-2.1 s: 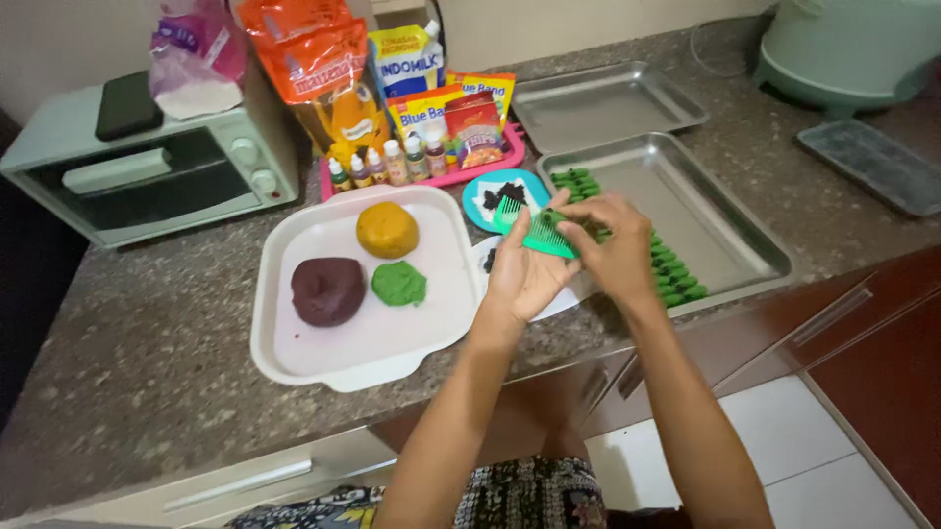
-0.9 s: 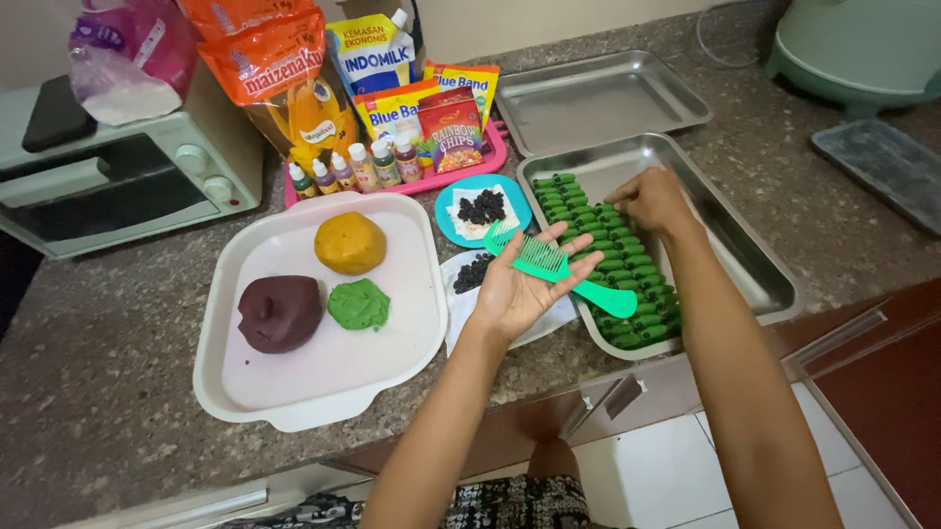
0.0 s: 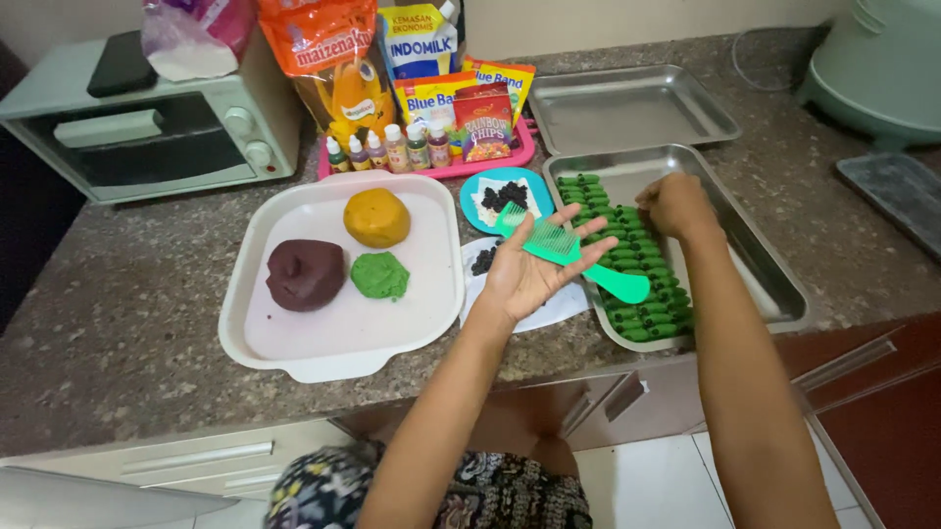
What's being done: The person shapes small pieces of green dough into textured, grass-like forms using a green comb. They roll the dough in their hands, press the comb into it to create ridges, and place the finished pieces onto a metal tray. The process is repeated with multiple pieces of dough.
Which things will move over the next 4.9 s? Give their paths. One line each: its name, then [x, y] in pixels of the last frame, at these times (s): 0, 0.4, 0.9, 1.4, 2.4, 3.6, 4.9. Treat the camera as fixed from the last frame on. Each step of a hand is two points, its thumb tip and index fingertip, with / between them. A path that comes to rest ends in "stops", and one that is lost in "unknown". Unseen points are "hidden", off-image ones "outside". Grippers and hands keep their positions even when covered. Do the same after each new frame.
green plastic comb: [569, 254] [564, 253] [361, 216] [353, 221] [335, 223] [334, 229] [315, 233]
left hand: [533, 209]/[578, 205] [523, 209]/[572, 203] [301, 194]/[341, 165] [297, 204]/[327, 177] [281, 214]/[306, 185] [283, 219]/[309, 189] [259, 225]/[287, 195]
right hand: [646, 203]/[641, 200] [647, 201]/[642, 195] [550, 187]/[550, 183] [386, 298]/[389, 259] [412, 258]/[395, 259] [402, 262]/[393, 257] [367, 279]/[380, 258]

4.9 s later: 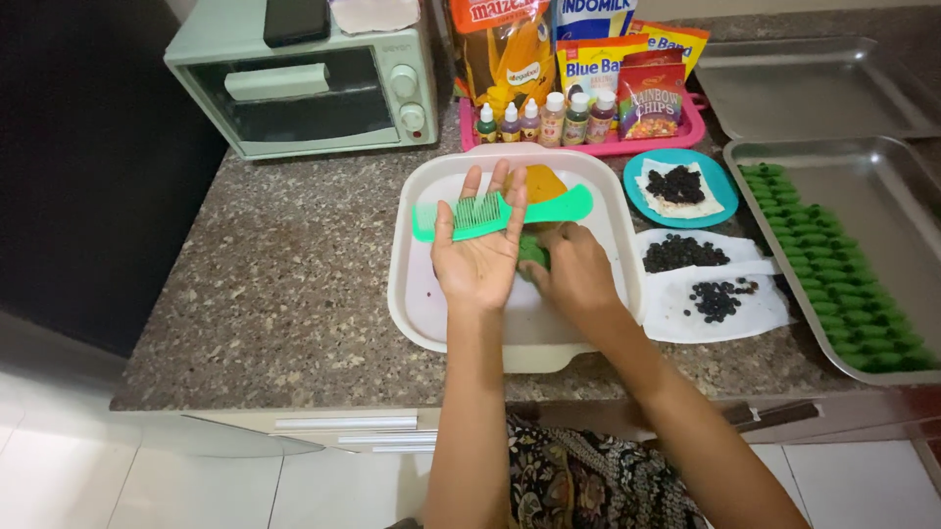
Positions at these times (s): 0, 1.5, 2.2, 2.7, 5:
green plastic comb: [500, 215] [535, 226] [548, 224] [534, 226] [498, 225]
small green dough piece: hidden [521, 255] [526, 266] [520, 274] hidden
left hand: [443, 202]/[476, 170] [491, 202]/[526, 181] [503, 199]/[543, 178] [486, 203]/[530, 181] [463, 196]/[525, 165]
right hand: [528, 264]/[540, 243] [523, 257]/[521, 246] [539, 262]/[524, 257] [523, 281]/[519, 264] [495, 203]/[488, 137]

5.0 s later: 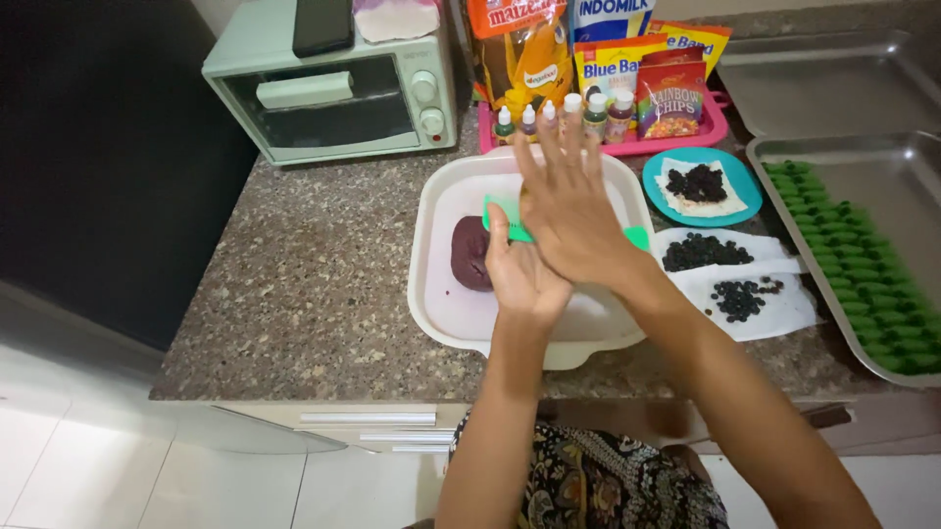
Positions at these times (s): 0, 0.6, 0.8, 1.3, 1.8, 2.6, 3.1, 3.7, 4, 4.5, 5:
green plastic comb: [518, 226] [519, 231] [576, 235] [542, 235] [497, 216] [503, 216] [518, 213] [519, 218] [520, 219] [527, 225] [513, 228]
small green dough piece: hidden hidden hidden [551, 284] [491, 262] [496, 264] [507, 262] [509, 276] [506, 277] [537, 274] hidden
left hand: [483, 198]/[544, 167] [489, 208]/[535, 174] [508, 245]/[497, 183] [478, 214]/[542, 178] [418, 214]/[462, 169] [425, 215]/[469, 170] [438, 210]/[484, 165] [447, 211]/[493, 170] [448, 208]/[496, 168] [480, 206]/[533, 172] [485, 208]/[537, 169]
right hand: [515, 206]/[508, 141] [524, 184]/[514, 133] [509, 184]/[500, 134] [549, 191]/[531, 127] [571, 242]/[571, 238] [554, 249]/[549, 250] [551, 241]/[547, 233] [512, 273]/[511, 264] [512, 281]/[509, 270] [532, 225]/[520, 186] [518, 191]/[507, 128]

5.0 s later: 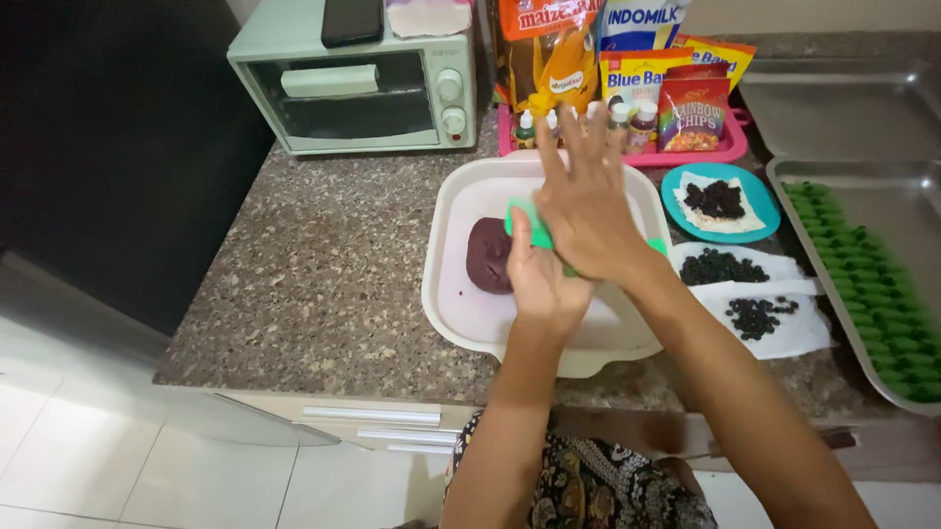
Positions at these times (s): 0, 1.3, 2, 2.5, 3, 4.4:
green plastic comb: [535, 229] [533, 232] [547, 235] [549, 232] [597, 248] [596, 253]
small green dough piece: hidden hidden [572, 270] hidden hidden [585, 240]
left hand: [508, 207]/[562, 172] [507, 208]/[565, 171] [502, 215]/[554, 178] [517, 213]/[575, 185] [546, 223]/[594, 191] [543, 215]/[578, 190]
right hand: [541, 192]/[536, 129] [539, 194]/[542, 138] [563, 168]/[579, 119] [561, 189]/[565, 137] [585, 127]/[599, 88] [580, 246]/[574, 233]

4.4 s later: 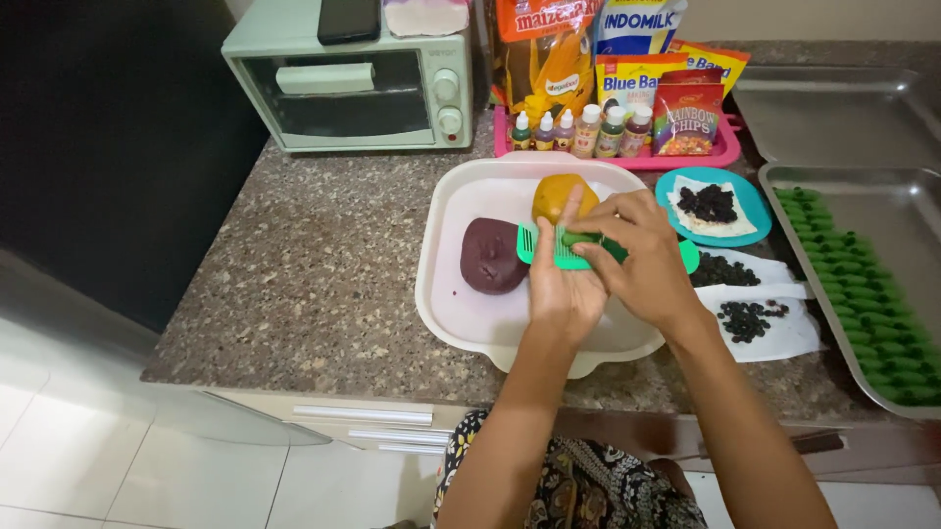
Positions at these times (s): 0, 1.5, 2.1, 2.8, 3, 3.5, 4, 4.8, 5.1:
small green dough piece: [581, 238] [591, 234] [588, 239] [595, 235] [597, 234] [596, 234] [596, 240] stops
left hand: [539, 212]/[574, 187] [567, 217]/[591, 192] [558, 211]/[592, 188] [573, 214]/[600, 188] [576, 213]/[603, 188] [576, 214]/[603, 190] [575, 212]/[607, 189] [583, 216]/[615, 192] [583, 215]/[615, 193]
right hand: [576, 244]/[570, 231] [599, 242]/[600, 223] [594, 247]/[595, 232] [608, 241]/[611, 225] [600, 246]/[604, 227] [596, 244]/[602, 226] [601, 246]/[603, 234] [603, 252]/[615, 223] [605, 251]/[611, 232]

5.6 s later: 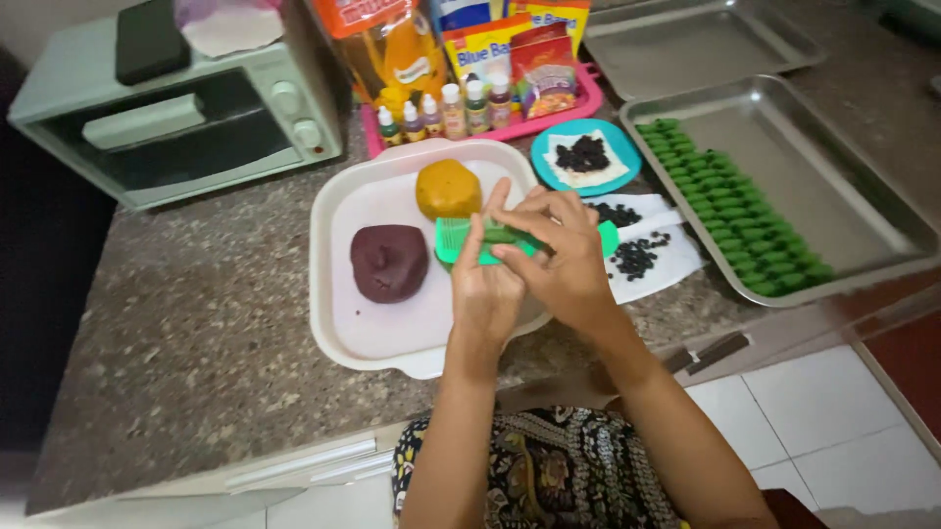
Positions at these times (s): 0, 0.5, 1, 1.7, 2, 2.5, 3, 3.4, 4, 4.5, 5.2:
right hand: [495, 244]/[495, 216] [634, 227]/[619, 250] [624, 276]/[614, 269] [574, 268]/[576, 260] [502, 252]/[508, 247] [498, 241]/[496, 231] [626, 229]/[624, 218] [617, 260]/[612, 255] [612, 229]/[606, 224] [497, 226]/[492, 224] [506, 250]/[506, 225]

